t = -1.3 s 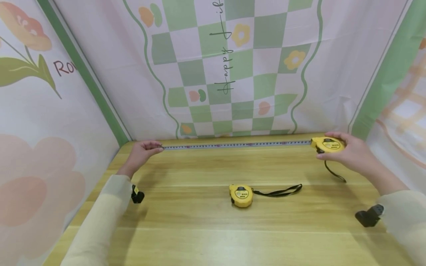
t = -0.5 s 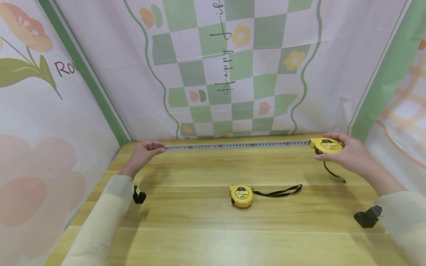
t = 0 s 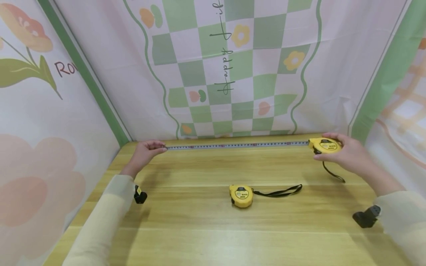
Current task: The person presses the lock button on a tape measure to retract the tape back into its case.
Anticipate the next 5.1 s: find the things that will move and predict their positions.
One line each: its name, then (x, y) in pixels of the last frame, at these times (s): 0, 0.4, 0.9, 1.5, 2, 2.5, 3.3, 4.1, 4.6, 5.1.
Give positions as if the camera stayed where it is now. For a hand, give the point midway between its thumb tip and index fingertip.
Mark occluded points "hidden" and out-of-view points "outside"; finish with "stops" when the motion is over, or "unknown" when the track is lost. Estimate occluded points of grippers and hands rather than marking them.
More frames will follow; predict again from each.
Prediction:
yellow tape measure: (326, 146) (324, 147) (323, 146) (321, 147) (320, 147) (318, 147) (314, 147) (311, 147) stops
left hand: (175, 148) (177, 148) (179, 147) (180, 147) (182, 147) (183, 147) (185, 147) (187, 147) stops

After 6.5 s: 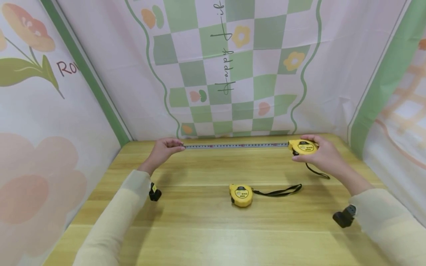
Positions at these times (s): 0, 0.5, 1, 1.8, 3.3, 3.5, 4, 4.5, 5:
yellow tape measure: (304, 148) (302, 148) (300, 148) (297, 149) (291, 150) (291, 150) (288, 150) (286, 150) (285, 150)
left hand: (193, 147) (195, 146) (196, 147) (198, 148) (203, 149) (204, 149) (207, 149) (209, 148) (211, 149)

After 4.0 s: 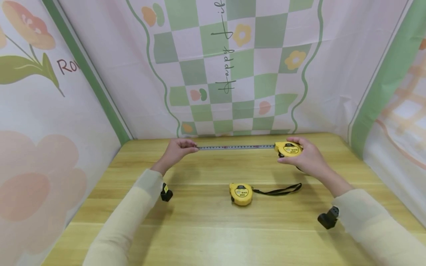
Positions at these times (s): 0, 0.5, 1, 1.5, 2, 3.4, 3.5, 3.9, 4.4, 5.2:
yellow tape measure: (289, 149) (286, 149) (285, 149) (283, 150) (281, 150) (273, 150) (273, 150) (272, 151) (270, 151) (268, 151)
left hand: (207, 148) (209, 147) (211, 148) (213, 148) (213, 149) (217, 149) (217, 149) (218, 149) stops
right hand: (291, 149) (289, 148) (288, 148) (285, 149) (283, 149) (276, 149) (275, 149) (275, 150) (272, 150) (271, 151)

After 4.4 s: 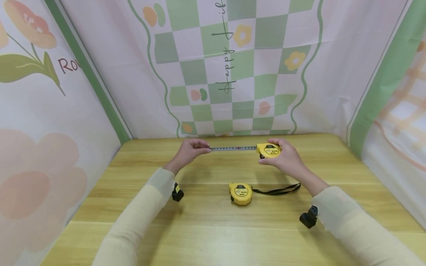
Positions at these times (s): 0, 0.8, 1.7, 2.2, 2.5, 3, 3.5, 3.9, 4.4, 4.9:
yellow tape measure: (270, 151) (267, 151) (264, 152) (263, 153) (261, 153) (259, 153) (259, 152) (258, 153) (256, 153) (254, 153)
left hand: (219, 149) (220, 149) (223, 150) (224, 151) (226, 151) (228, 151) (230, 151) (232, 151) (234, 150) (237, 150)
right hand: (272, 150) (270, 151) (267, 152) (265, 153) (264, 152) (263, 153) (262, 153) (261, 153) (259, 153) (257, 153)

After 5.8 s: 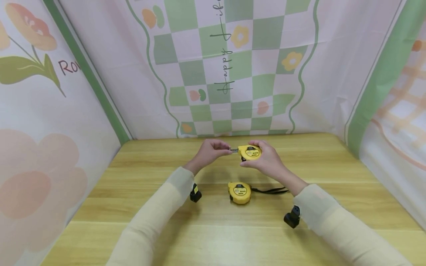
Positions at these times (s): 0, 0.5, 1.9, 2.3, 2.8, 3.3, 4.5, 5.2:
yellow tape measure: (250, 153) (249, 153) (247, 154) (247, 154) (246, 154) (243, 156) (238, 158) (237, 161)
left hand: (240, 151) (241, 152) (244, 152) (245, 152) (245, 153) (244, 155) (240, 158) (239, 160)
right hand: (253, 153) (251, 154) (250, 154) (250, 154) (249, 154) (247, 155) (243, 159) (242, 161)

